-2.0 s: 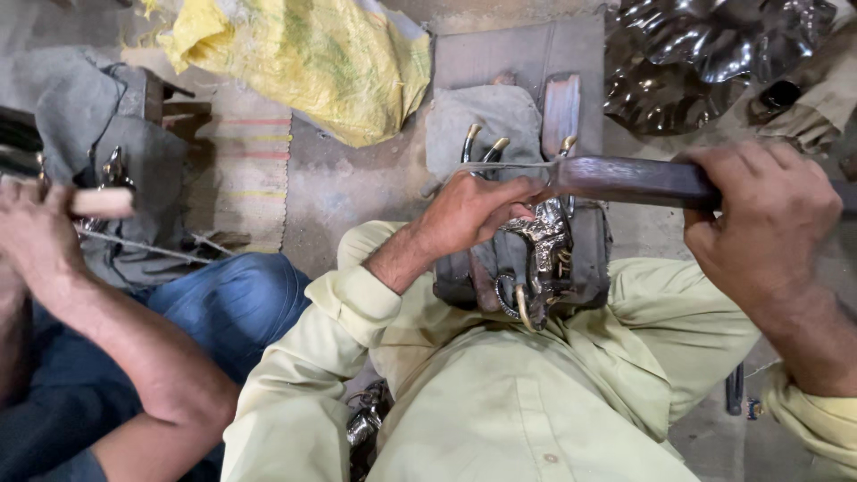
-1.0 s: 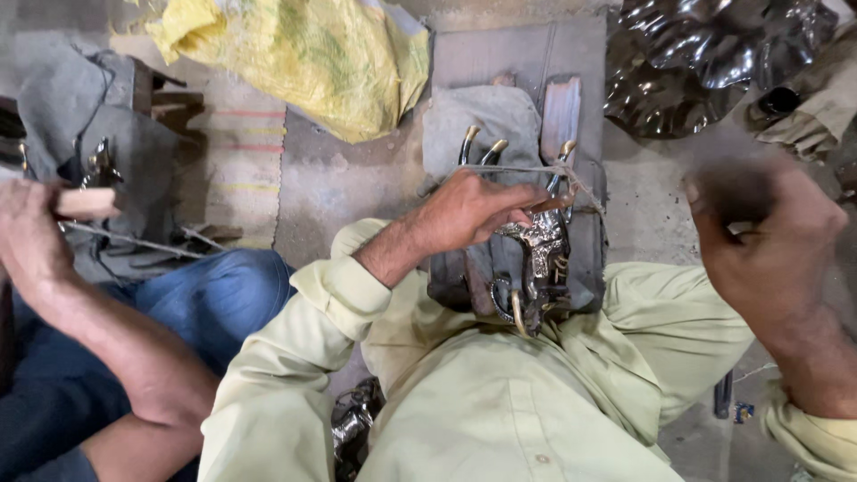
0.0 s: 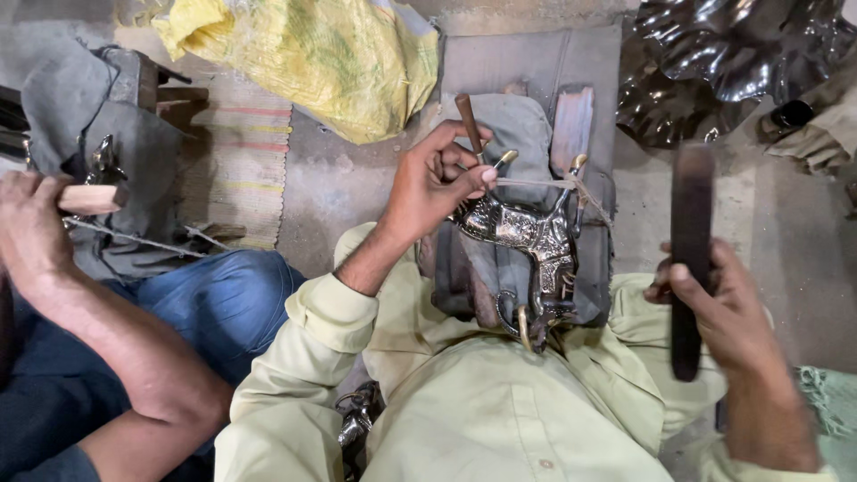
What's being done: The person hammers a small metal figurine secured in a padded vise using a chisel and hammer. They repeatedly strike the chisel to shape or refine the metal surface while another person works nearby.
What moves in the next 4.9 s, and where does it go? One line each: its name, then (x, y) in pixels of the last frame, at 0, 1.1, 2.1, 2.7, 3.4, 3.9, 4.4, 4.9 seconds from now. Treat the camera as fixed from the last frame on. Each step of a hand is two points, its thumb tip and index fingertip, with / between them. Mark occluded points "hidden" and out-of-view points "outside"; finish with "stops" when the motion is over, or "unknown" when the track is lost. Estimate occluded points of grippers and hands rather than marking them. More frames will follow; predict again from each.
dark wooden hammer stick: (691, 254) (689, 258) (695, 255) (669, 269) (738, 277) (713, 298) (681, 280) (650, 271)
small brown chisel: (473, 137) (566, 214) (568, 213) (570, 198) (581, 217) (585, 219) (583, 218) (583, 181)
left hand: (492, 171)/(489, 134) (541, 234)/(572, 202) (544, 233)/(571, 204) (551, 224)/(570, 190) (547, 235)/(576, 209) (551, 235)/(580, 210) (552, 235)/(582, 208) (563, 214)/(582, 181)
right hand: (668, 265)/(670, 255) (698, 275)/(715, 243) (694, 280)/(722, 249) (645, 305)/(670, 277) (665, 283)/(723, 261) (673, 303)/(713, 271) (675, 299)/(713, 271) (620, 299)/(637, 276)

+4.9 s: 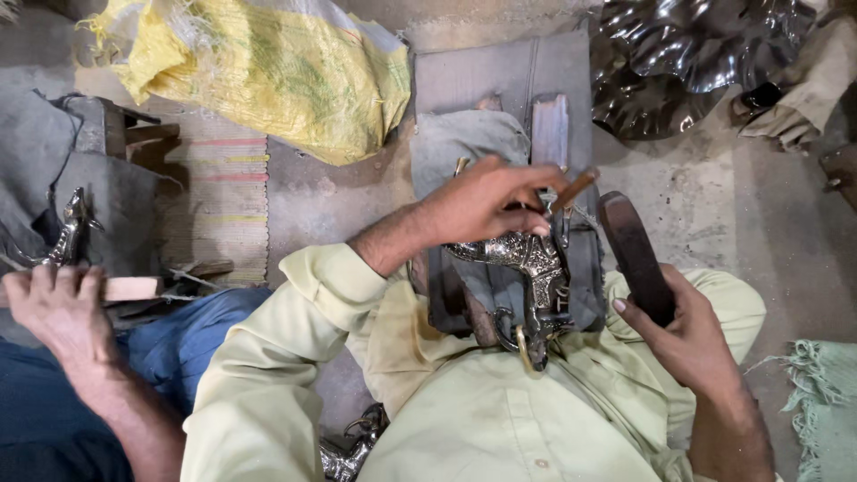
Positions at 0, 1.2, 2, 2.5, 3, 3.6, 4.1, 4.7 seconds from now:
dark wooden hammer stick: (643, 272) (698, 233) (741, 226) (680, 249) (684, 249) (664, 248) (614, 267) hidden
small brown chisel: (568, 195) (578, 214) (579, 218) (578, 222) (577, 222) (542, 179) (483, 324) (451, 347)
metal deer figurine: (529, 257) (529, 257) (529, 257) (529, 257) (529, 257) (529, 257) (529, 257) (483, 277)
thin grey tie strap: (541, 202) (541, 202) (541, 202) (541, 202) (541, 202) (541, 202) (541, 202) (515, 238)
left hand: (552, 230)/(566, 195) (553, 242)/(570, 206) (549, 245)/(573, 210) (546, 247)/(573, 216) (544, 246)/(574, 214) (531, 212)/(551, 167) (487, 328)/(497, 324) (455, 362)/(448, 347)
right hand: (617, 302)/(631, 278) (676, 241)/(692, 221) (675, 247)/(702, 230) (674, 256)/(696, 240) (678, 254)/(699, 238) (653, 280)/(669, 258) (628, 290)/(624, 283) (587, 241)/(598, 214)

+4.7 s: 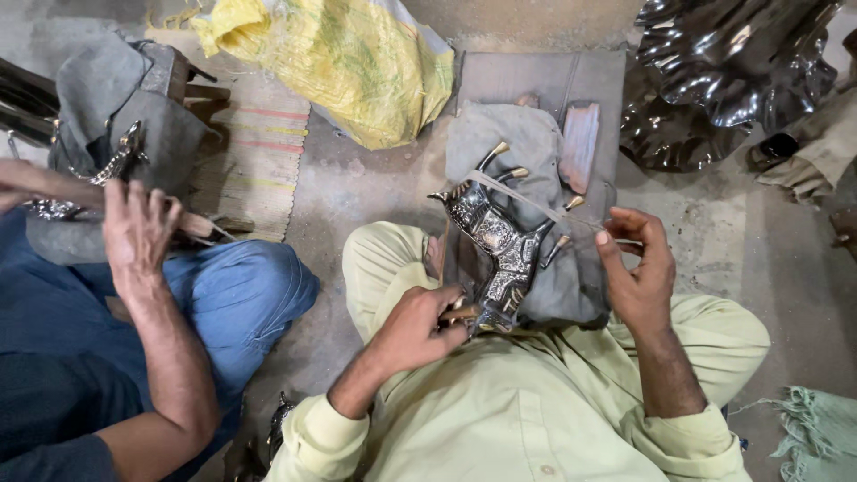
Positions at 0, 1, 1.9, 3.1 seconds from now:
small brown chisel: (458, 315) (444, 190) (421, 202) (512, 180)
metal deer figurine: (501, 246) (518, 240) (526, 246) (526, 246)
left hand: (460, 329)/(455, 315) (476, 197)/(469, 180) (440, 220)/(429, 196) (520, 197)/(508, 172)
right hand: (602, 233)/(615, 210) (601, 205)/(590, 204) (600, 259)/(615, 259) (641, 154)/(617, 101)

